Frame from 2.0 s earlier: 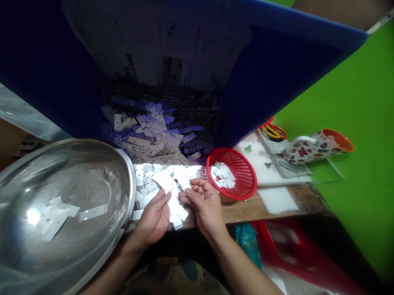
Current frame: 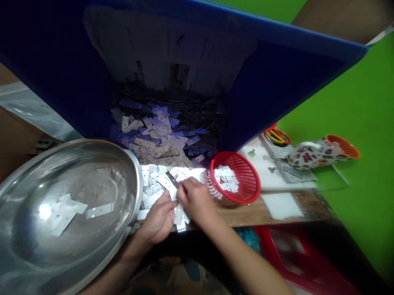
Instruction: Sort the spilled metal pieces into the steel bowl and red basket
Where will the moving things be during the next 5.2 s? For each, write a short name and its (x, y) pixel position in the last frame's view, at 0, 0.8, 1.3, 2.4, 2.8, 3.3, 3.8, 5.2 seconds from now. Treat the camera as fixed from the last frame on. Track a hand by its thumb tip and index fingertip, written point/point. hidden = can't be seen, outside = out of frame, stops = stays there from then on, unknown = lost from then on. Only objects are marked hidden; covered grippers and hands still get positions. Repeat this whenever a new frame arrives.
bunch of flat metal plates: (169, 186) (174, 188) (175, 190) (178, 194) stops
flat metal plate: (173, 180) (187, 185) hidden hidden hidden hidden hidden hidden
flat metal plate: hidden hidden hidden hidden (185, 195) (200, 190) hidden hidden
left hand: (181, 202)/(179, 190) (181, 204)/(181, 184) (181, 200)/(182, 183) (181, 196)/(181, 179) (181, 195)/(183, 182) (180, 195)/(180, 180) (181, 195)/(182, 180) (172, 188)/(183, 183)
right hand: (182, 187)/(179, 191) (198, 189)/(195, 194) (193, 217)/(192, 209) (185, 210)/(185, 203) (194, 200)/(190, 205) (214, 194)/(210, 200) (200, 210)/(190, 198) (188, 204)/(190, 204)

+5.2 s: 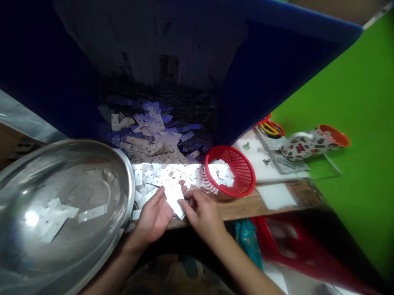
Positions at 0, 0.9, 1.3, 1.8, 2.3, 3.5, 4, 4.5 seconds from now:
flat metal plate: (177, 207) (182, 203) (223, 169) (226, 166) (226, 166) hidden hidden hidden
flat metal plate: hidden hidden hidden (177, 206) (183, 193) hidden hidden hidden
flat metal plate: hidden hidden hidden hidden hidden (173, 185) (180, 185) (219, 170)
right hand: (183, 201)/(186, 201) (196, 214)/(189, 210) (230, 188)/(233, 180) (190, 209)/(186, 207) (195, 196)/(192, 204) (182, 192)/(180, 195) (187, 188)/(187, 198) (212, 188)/(213, 179)

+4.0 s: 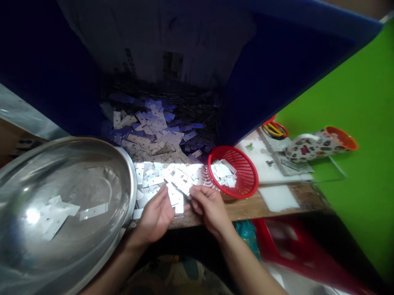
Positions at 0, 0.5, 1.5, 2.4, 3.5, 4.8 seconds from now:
flat metal plate: (183, 184) (223, 171) hidden hidden hidden hidden
flat metal plate: (173, 194) (173, 194) (183, 191) hidden hidden hidden
left hand: (170, 186)/(177, 177) (163, 183)/(175, 177) (163, 182)/(176, 180) (162, 182)/(176, 177) (163, 183)/(177, 176) (178, 196)/(180, 180)
right hand: (190, 188)/(190, 198) (216, 189)/(216, 179) (188, 195)/(186, 188) (217, 182)/(216, 168) (185, 192)/(181, 189) (187, 201)/(185, 202)

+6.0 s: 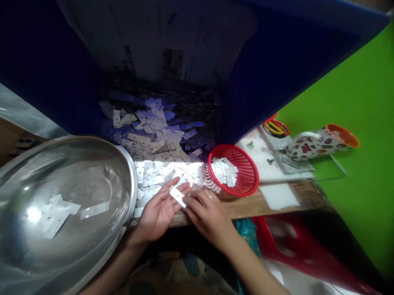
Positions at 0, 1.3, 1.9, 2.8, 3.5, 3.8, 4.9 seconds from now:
flat metal plate: hidden hidden (189, 189) (188, 194) (190, 207) (233, 169) hidden
flat metal plate: hidden hidden hidden (160, 204) (166, 210) (173, 205) (172, 199)
left hand: (170, 188)/(178, 178) (190, 230)/(196, 237) (148, 222)/(155, 201) (149, 216)/(159, 198) (168, 212)/(169, 210) (172, 198)/(170, 195) (164, 195)/(172, 182)
right hand: (189, 207)/(183, 201) (160, 181)/(159, 180) (193, 185)/(190, 194) (195, 197)/(193, 195) (204, 204)/(201, 202) (235, 179)/(236, 175) (192, 197)/(186, 197)

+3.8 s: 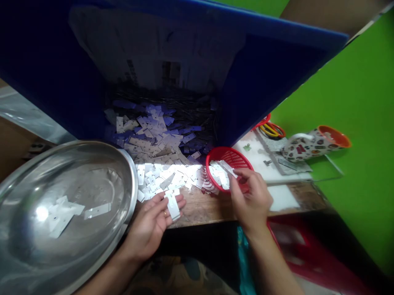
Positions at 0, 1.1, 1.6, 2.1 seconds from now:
flat metal plate: (172, 205) (170, 199) (169, 198) (175, 217)
flat metal plate: hidden (183, 197) (186, 194) (225, 169)
left hand: (171, 198)/(169, 195) (163, 195)/(171, 183) (161, 193)/(170, 186) (171, 210)/(174, 195)
right hand: (230, 179)/(231, 175) (189, 196)/(184, 197) (192, 199)/(191, 196) (230, 182)/(229, 173)

